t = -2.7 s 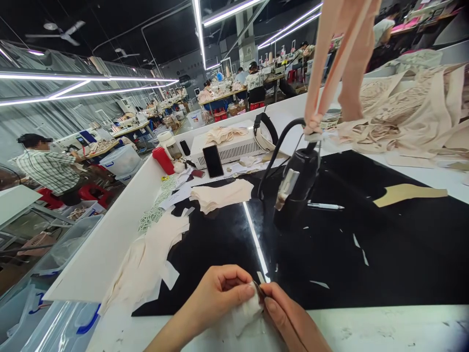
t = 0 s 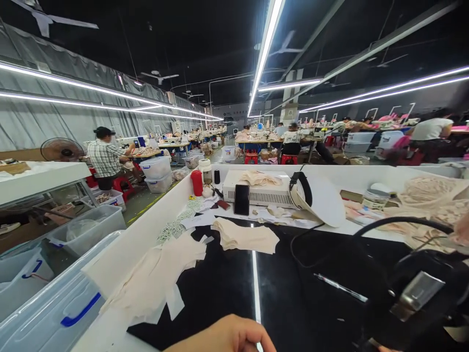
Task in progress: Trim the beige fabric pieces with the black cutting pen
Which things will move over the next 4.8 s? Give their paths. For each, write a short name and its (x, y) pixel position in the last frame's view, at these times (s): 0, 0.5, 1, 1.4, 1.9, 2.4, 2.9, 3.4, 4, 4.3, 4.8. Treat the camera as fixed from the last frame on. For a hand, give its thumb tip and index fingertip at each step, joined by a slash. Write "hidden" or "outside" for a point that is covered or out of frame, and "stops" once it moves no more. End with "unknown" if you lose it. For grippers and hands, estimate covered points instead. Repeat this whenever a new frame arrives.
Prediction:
beige fabric piece: hidden (262, 320) (234, 305) (244, 258) (250, 233) (243, 237) (247, 237) stops
beige fabric piece: hidden hidden hidden hidden hidden hidden hidden (165, 273) (208, 312) (211, 318) (211, 343)

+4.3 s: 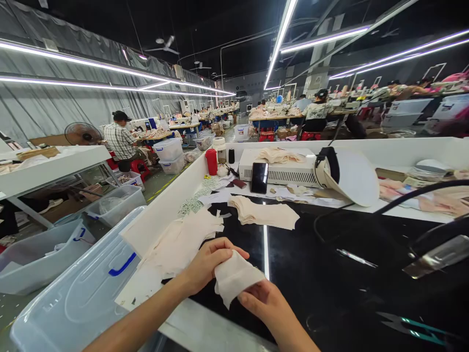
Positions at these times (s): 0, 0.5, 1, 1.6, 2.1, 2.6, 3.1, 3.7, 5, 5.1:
black cutting pen: (436, 259) (436, 259) (436, 259) (436, 259) (436, 259) (436, 259) (436, 259) (415, 271) (376, 287) (375, 287)
beige fabric piece: (234, 278) (235, 296) (236, 298) (234, 294) (258, 278) (257, 278) (255, 281) (254, 277) stops
left hand: (237, 252)/(234, 259) (246, 273)/(242, 281) (248, 272)/(240, 283) (244, 263)/(240, 273) (277, 315)/(267, 304) (267, 313)/(266, 307) (280, 326)/(277, 318) (289, 312)/(286, 316) (291, 306)/(286, 308) (288, 302)/(287, 306)
right hand: (244, 293)/(232, 273) (247, 288)/(235, 281) (235, 319)/(235, 324) (242, 308)/(252, 325) (290, 264)/(271, 256) (300, 280)/(271, 267) (394, 294)/outside (353, 267)/(380, 239) (329, 291)/(344, 263) (328, 290)/(343, 262)

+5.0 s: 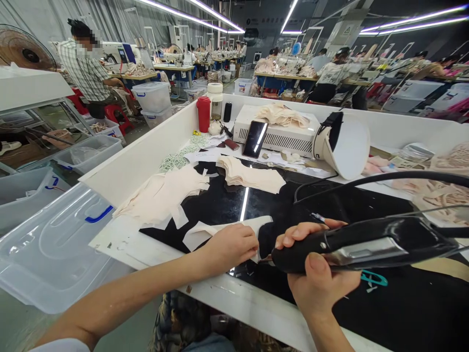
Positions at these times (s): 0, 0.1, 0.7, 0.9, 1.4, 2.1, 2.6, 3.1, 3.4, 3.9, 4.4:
black cutting pen: (359, 246) (359, 246) (355, 244) (354, 245) (352, 244) (352, 242) (354, 237) (352, 240) stops
left hand: (259, 252)/(254, 254) (257, 250)/(255, 252) (253, 259)/(255, 260) (252, 265)/(257, 259) (253, 265)/(255, 257) (251, 264)/(253, 257) (250, 264)/(255, 255) (250, 264)/(254, 256) (249, 264)/(255, 256) (251, 262)/(251, 255) (250, 260)/(250, 255)
right hand: (306, 247)/(327, 223) (306, 246)/(327, 223) (304, 245)/(326, 223) (304, 244)/(325, 223) (302, 243)/(325, 224) (302, 240)/(325, 221) (300, 236)/(322, 218) (298, 239)/(323, 220) stops

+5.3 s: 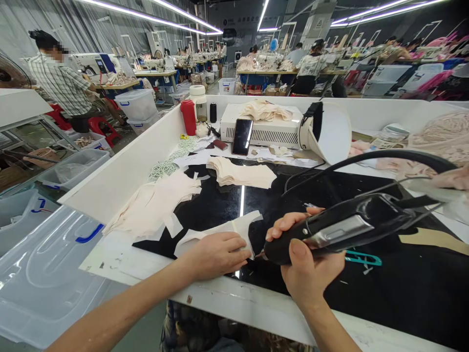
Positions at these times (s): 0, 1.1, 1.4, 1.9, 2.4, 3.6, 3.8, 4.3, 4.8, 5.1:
black cutting pen: (337, 229) (331, 225) (331, 226) (333, 225) (330, 225) (329, 225) (327, 223) (327, 231) (351, 206) (338, 201)
beige fabric piece: (224, 230) (225, 230) (225, 230) (224, 229) (225, 229) (225, 230) (225, 230) (224, 235) (213, 245) (203, 244)
left hand: (248, 262)/(251, 255) (249, 262)/(253, 256) (249, 263)/(254, 256) (248, 262)/(251, 256) (249, 261)/(252, 256) (248, 262)/(251, 257) (248, 263)/(252, 257) (248, 272)/(250, 268) (258, 266)/(261, 261) (263, 254)/(267, 245)
right hand: (289, 234)/(311, 212) (287, 231)/(307, 210) (286, 230)/(308, 210) (286, 225)/(308, 209) (285, 228)/(306, 210) (284, 227)/(306, 210) (283, 226)/(304, 209) (283, 232)/(303, 213) (308, 204)/(334, 193) (298, 201)/(319, 195)

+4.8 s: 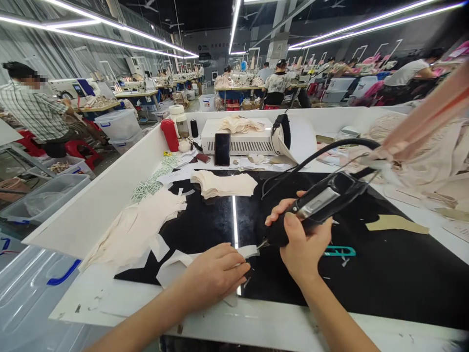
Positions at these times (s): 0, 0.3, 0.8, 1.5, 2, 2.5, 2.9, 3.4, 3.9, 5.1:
black cutting pen: (314, 207) (304, 204) (303, 202) (302, 202) (303, 204) (312, 206) (307, 207) (316, 215) (306, 208) (308, 208)
beige fabric piece: (202, 263) (192, 264) stops
left hand: (247, 278)/(250, 272) (253, 264)/(256, 254) (245, 260)/(251, 250) (245, 262)/(252, 249) (247, 261)/(252, 248) (245, 262)/(251, 248) (245, 263)/(251, 249) (243, 265)/(246, 257) stops
right hand: (281, 210)/(300, 197) (272, 208)/(289, 200) (270, 208)/(289, 200) (271, 208)/(288, 199) (271, 208)/(289, 202) (275, 211)/(292, 204) (273, 213)/(289, 205) (280, 219)/(302, 205) (272, 213)/(289, 199) (275, 212)/(292, 201)

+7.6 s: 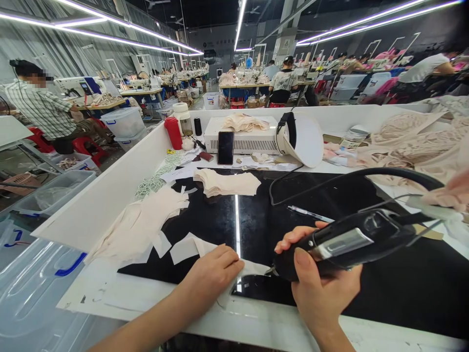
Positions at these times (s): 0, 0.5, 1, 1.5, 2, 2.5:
black cutting pen: (344, 244) (347, 253) (350, 255) (316, 231) (300, 224) (303, 232)
beige fabric piece: (209, 251) (213, 255) (214, 260) (213, 257) (210, 257) (211, 254)
left hand: (234, 270)/(243, 270) (239, 275)/(243, 271) (260, 316)/(255, 273) (262, 316)/(255, 271) (254, 320)/(254, 274) (244, 302)/(250, 271)
right hand: (291, 241)/(320, 228) (292, 247)/(322, 233) (295, 249)/(321, 234) (275, 233)/(294, 216) (263, 227)/(283, 213) (264, 233)/(286, 216)

